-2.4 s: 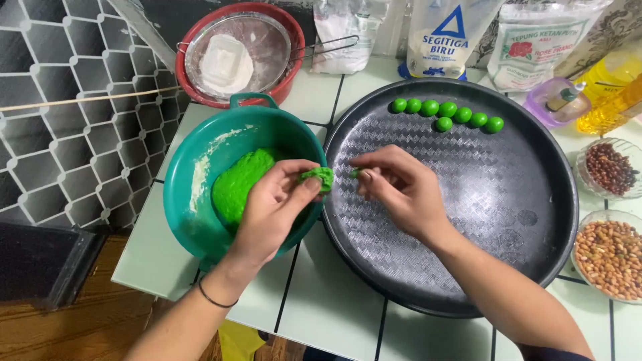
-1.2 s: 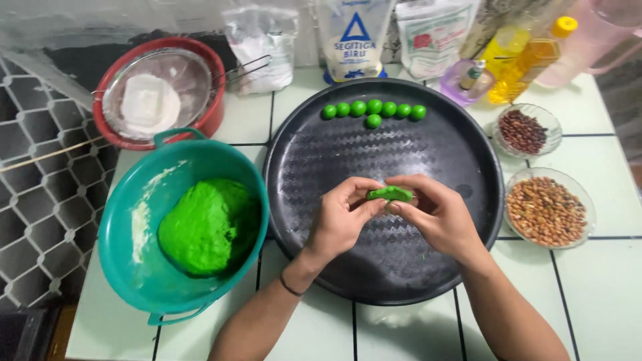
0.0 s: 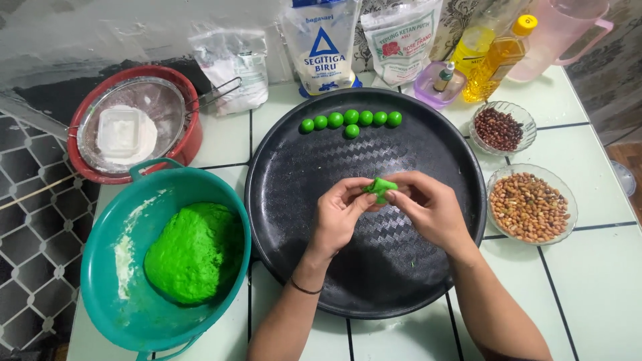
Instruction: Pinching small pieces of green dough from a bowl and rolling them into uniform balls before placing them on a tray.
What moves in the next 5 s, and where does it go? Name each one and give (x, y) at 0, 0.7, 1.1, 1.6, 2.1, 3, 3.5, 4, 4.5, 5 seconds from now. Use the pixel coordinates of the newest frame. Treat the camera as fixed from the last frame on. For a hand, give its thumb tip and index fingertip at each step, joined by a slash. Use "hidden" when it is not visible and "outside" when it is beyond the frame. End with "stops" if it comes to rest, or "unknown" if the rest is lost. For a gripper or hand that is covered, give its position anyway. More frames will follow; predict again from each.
left hand: (378, 196)/(375, 180) (373, 201)/(369, 180) (369, 198)/(367, 189) (362, 201)/(361, 189) (372, 197)/(370, 181) (384, 207)/(377, 182) (375, 192)/(373, 176) (375, 194)/(368, 192) (387, 207)/(380, 201) (363, 191)/(361, 190)
right hand: (388, 194)/(383, 177) (383, 204)/(381, 182) (373, 213)/(371, 183) (396, 196)/(384, 184) (384, 181)/(383, 161) (387, 192)/(384, 181) (393, 193)/(388, 172) (380, 207)/(376, 190) (401, 192)/(390, 197) (403, 201)/(393, 190)

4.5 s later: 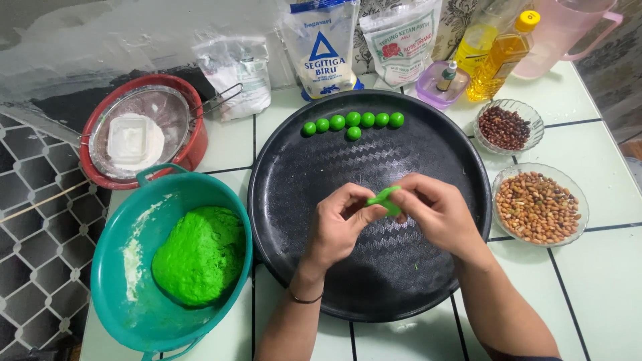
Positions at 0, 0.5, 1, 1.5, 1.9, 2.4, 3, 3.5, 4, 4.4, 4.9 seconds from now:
left hand: (383, 209)/(376, 203) (359, 193)/(357, 192) (388, 219)/(384, 183) (373, 205)/(369, 183) (377, 209)/(371, 188) (372, 200)/(370, 191) (373, 199)/(371, 195) (373, 203)/(370, 198) (368, 200)/(364, 189) (366, 201)/(362, 188) (380, 215)/(372, 189)
right hand: (397, 194)/(386, 199) (399, 203)/(389, 192) (402, 195)/(399, 178) (384, 211)/(380, 191) (386, 199)/(381, 176) (383, 206)/(377, 186) (379, 206)/(373, 190) (391, 190)/(382, 180) (401, 180)/(395, 166) (403, 181)/(401, 161) (393, 199)/(388, 182)

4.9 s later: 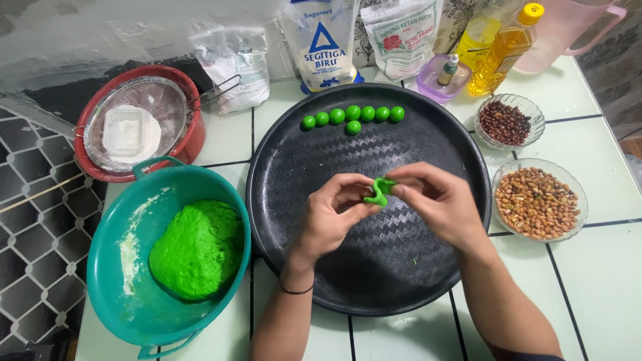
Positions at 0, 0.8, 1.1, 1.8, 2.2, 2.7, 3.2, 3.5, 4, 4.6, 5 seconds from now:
left hand: (382, 208)/(374, 182) (376, 202)/(368, 182) (384, 215)/(377, 179) (381, 201)/(379, 186) (373, 195)/(379, 192) (375, 208)/(373, 194) (375, 199)/(369, 180) (366, 193)/(366, 183) (364, 186)/(364, 183) (376, 199)/(369, 190) (374, 204)/(371, 191)
right hand: (395, 192)/(390, 175) (381, 207)/(376, 181) (390, 202)/(380, 184) (391, 200)/(380, 190) (396, 192)/(390, 175) (397, 182)/(399, 169) (385, 199)/(380, 173) (380, 200)/(375, 179) (371, 207)/(371, 182) (388, 200)/(377, 191) (399, 187)/(393, 167)

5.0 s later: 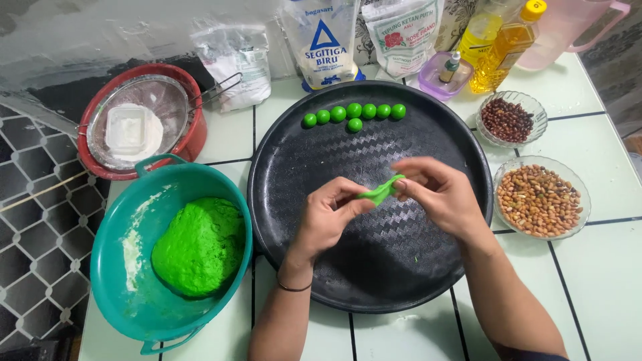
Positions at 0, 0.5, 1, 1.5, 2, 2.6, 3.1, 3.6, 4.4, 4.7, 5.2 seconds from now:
small piece of green dough: (380, 191) (380, 190) (370, 191) (374, 196) (374, 191) (379, 193) (386, 199) (377, 188) (380, 201) (379, 204) (379, 197)
left hand: (374, 202)/(371, 190) (376, 203)/(374, 192) (374, 195)/(366, 182) (373, 197)/(368, 190) (383, 202)/(370, 189) (375, 195)/(374, 199) (385, 211)/(381, 196) (373, 198)/(371, 173) (374, 196)/(374, 187) (368, 192)/(373, 188) (372, 200)/(365, 184)
right hand: (399, 185)/(393, 165) (394, 189)/(391, 173) (380, 209)/(378, 168) (383, 204)/(373, 188) (386, 199)/(378, 192) (390, 188)/(383, 166) (393, 183)/(391, 164) (380, 202)/(376, 182) (386, 192)/(378, 179) (387, 197)/(380, 184) (390, 193)/(386, 179)

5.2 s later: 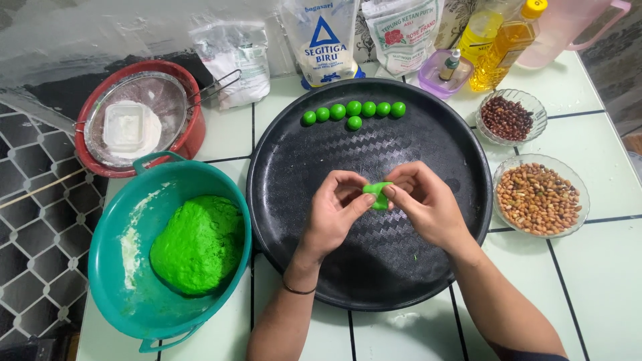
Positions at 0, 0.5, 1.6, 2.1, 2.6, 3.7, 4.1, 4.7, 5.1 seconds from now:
small piece of green dough: (378, 195) (377, 186) (368, 183) (374, 186) (373, 195) (380, 189) (387, 202) (370, 190) (377, 195)
left hand: (371, 197)/(363, 181) (372, 189)/(362, 178) (365, 184)/(369, 176) (374, 196)/(371, 173) (373, 192)/(373, 192) (362, 197)/(363, 180) (374, 214)/(373, 181) (369, 194)/(362, 183) (379, 203)/(369, 186)
right hand: (389, 191)/(385, 176) (386, 187)/(391, 170) (382, 191)/(377, 184) (383, 189)/(378, 174) (373, 205)/(370, 178) (410, 186)/(399, 172) (394, 186)/(391, 177) (380, 199)/(373, 181) (392, 186)/(380, 181)

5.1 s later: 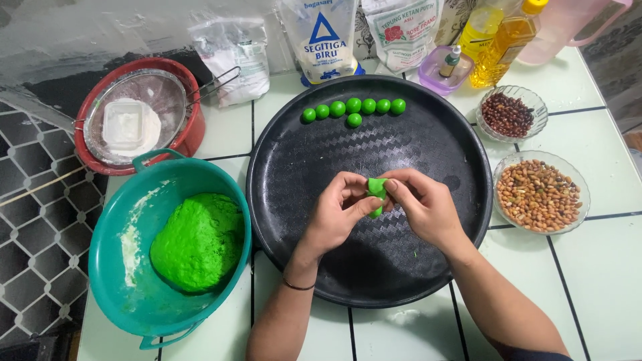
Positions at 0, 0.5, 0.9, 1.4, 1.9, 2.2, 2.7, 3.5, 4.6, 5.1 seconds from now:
small piece of green dough: (376, 193) (373, 192) (374, 187) (368, 188) (374, 192) (374, 193) (377, 192) (377, 184) (379, 181) (381, 174)
left hand: (378, 200)/(369, 183) (369, 196)/(370, 181) (372, 198)/(364, 164) (372, 193)/(364, 173) (370, 194)/(368, 196) (367, 195)/(369, 197) (379, 205)/(370, 165) (372, 193)/(364, 174) (374, 191)/(368, 184) (377, 194)/(384, 186)
right hand: (391, 183)/(380, 178) (386, 194)/(380, 179) (379, 195)/(377, 173) (375, 205)/(372, 175) (390, 191)/(382, 177) (389, 196)/(382, 179) (398, 181)/(378, 178) (390, 190)/(387, 175) (391, 185)/(392, 175) (389, 182)/(392, 171)

